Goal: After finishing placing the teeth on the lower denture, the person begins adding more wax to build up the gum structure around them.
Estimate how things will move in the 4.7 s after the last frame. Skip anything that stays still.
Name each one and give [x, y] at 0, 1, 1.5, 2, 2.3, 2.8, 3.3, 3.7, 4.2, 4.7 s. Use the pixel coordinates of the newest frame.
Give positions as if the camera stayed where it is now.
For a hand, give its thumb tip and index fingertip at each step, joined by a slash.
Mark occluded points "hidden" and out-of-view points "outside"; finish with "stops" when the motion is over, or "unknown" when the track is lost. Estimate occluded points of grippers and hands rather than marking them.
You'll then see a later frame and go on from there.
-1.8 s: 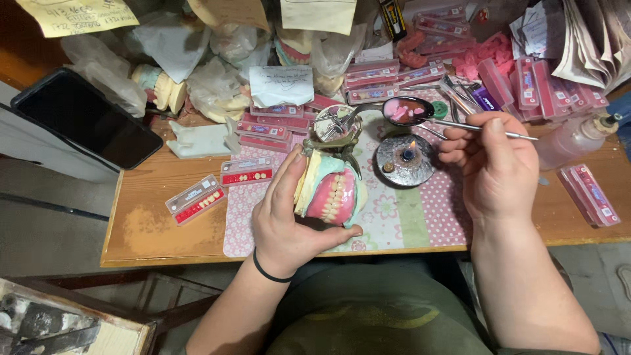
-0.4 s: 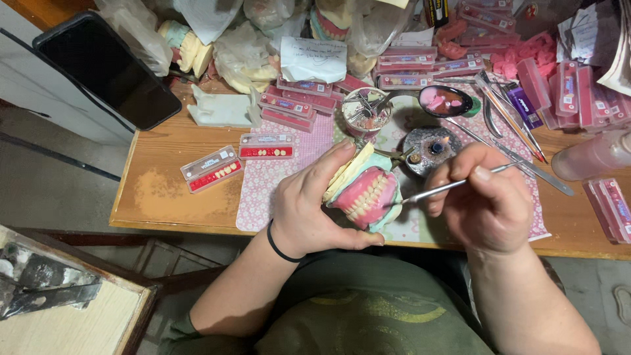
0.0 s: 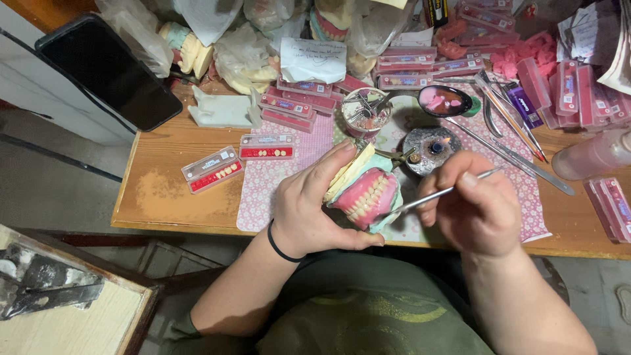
thin metal wax spatula: [447, 191] [527, 132] [519, 127] [441, 199] [440, 205] [452, 194] [465, 186] [560, 129] [565, 128] [543, 157]
right hand: [462, 180]/[444, 185] [543, 124]/[523, 126] [544, 120]/[523, 122] [469, 200]/[449, 195] [469, 207]/[450, 201] [475, 183]/[458, 185] [478, 177]/[463, 173] [561, 124]/[553, 123] [552, 125]/[555, 124] [523, 197]/[517, 151]

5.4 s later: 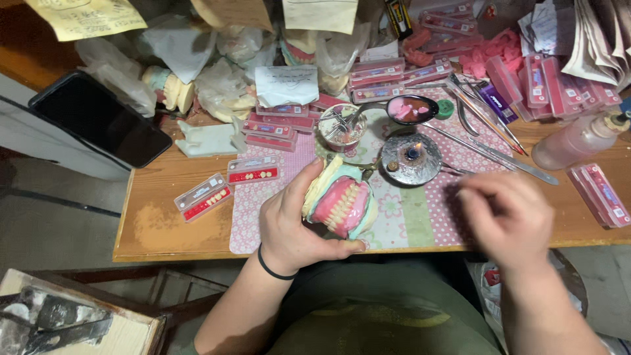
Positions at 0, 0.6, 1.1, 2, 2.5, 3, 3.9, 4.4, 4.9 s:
denture casts on a metal articulator: [339, 200] [337, 197] [353, 189] [339, 197] [350, 196] [350, 196] [326, 192] [325, 187] [326, 185]
thin metal wax spatula: [457, 172] [457, 172] [457, 172] [457, 172] [457, 172] [457, 172] [457, 172] [455, 176] [468, 157]
left hand: [363, 243]/[315, 167] [366, 262]/[290, 192] [338, 261]/[300, 221] [327, 223]/[302, 175] [315, 221]/[333, 152] [316, 201]/[328, 154] [319, 185]/[279, 141] [317, 182]/[273, 145] [319, 186]/[273, 146]
right hand: [465, 189]/[465, 188] [346, 285]/[379, 170] [352, 237]/[381, 159] [348, 259]/[359, 163] [354, 236]/[365, 156] [357, 247]/[368, 160] [458, 177]/[482, 173] [463, 185]/[469, 155] [470, 159]/[456, 152]

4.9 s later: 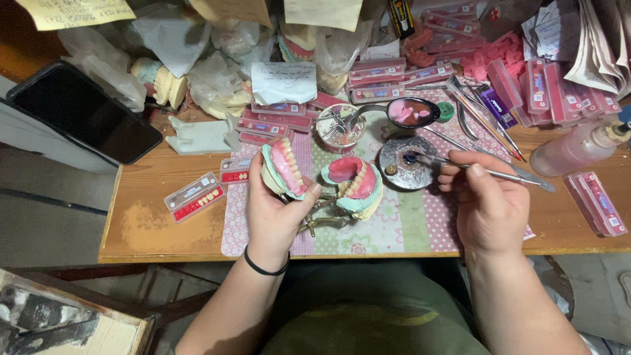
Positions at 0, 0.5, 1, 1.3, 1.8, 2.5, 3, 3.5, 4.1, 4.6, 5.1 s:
thin metal wax spatula: [475, 169] [476, 166] [493, 142] [481, 132] [471, 156] [425, 210] [438, 193] [472, 163] [474, 165] [448, 207] [407, 244]
left hand: [317, 188]/[270, 146] [320, 189]/[280, 145] [321, 191]/[283, 148] [320, 193]/[283, 149] [317, 188]/[280, 147] [318, 192]/[282, 145] [318, 191]/[283, 147] stops
right hand: [472, 165]/[457, 157] [483, 161]/[459, 155] [506, 135]/[495, 137] [488, 125]/[480, 125] [491, 152]/[476, 152] [441, 210]/[430, 204] [460, 194]/[447, 189] [491, 155]/[471, 157] [492, 158]/[473, 160] [464, 212]/[443, 206] [415, 258]/[396, 244]

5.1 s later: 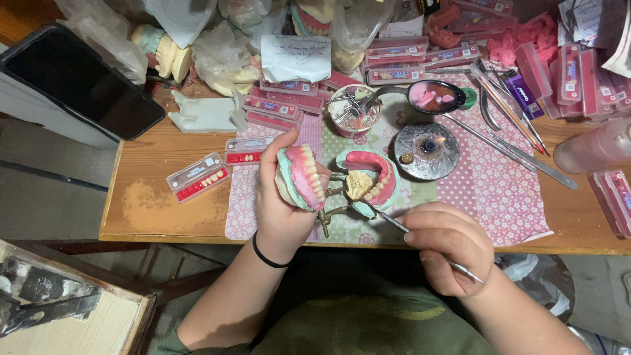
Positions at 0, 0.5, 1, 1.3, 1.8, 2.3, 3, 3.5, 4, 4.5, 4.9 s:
thin metal wax spatula: [424, 241] [433, 237] [516, 171] [512, 128] [446, 186] [427, 198] [430, 190] [427, 188] [482, 162] [498, 159] [499, 159]
left hand: [324, 187]/[292, 134] [324, 186]/[291, 134] [323, 177]/[292, 131] [321, 172]/[291, 132] [312, 166]/[280, 123] [311, 166]/[277, 123] [310, 167]/[279, 125] [313, 164]/[280, 122] [315, 167]/[284, 124] stops
right hand: [430, 254]/[409, 239] [446, 251]/[422, 238] [528, 165]/[500, 162] [528, 117]/[503, 118] [469, 179]/[448, 179] [449, 196]/[424, 193] [456, 184]/[432, 185] [450, 180]/[426, 182] [513, 155]/[484, 152] [515, 149]/[490, 150] [517, 150]/[492, 151]

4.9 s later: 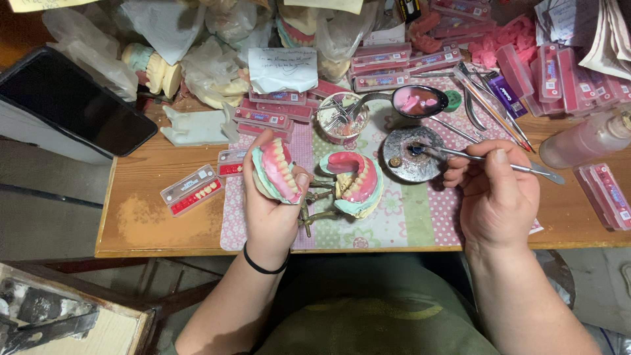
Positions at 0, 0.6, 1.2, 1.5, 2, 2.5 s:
thin metal wax spatula: [481, 159] [482, 160] [483, 165] [425, 222] [420, 224] [416, 230]
right hand: [496, 149]/[474, 152] [497, 150]/[476, 153] [501, 158]/[478, 157] [439, 229]/[415, 221] [431, 234]/[409, 222] [416, 242]/[399, 226]

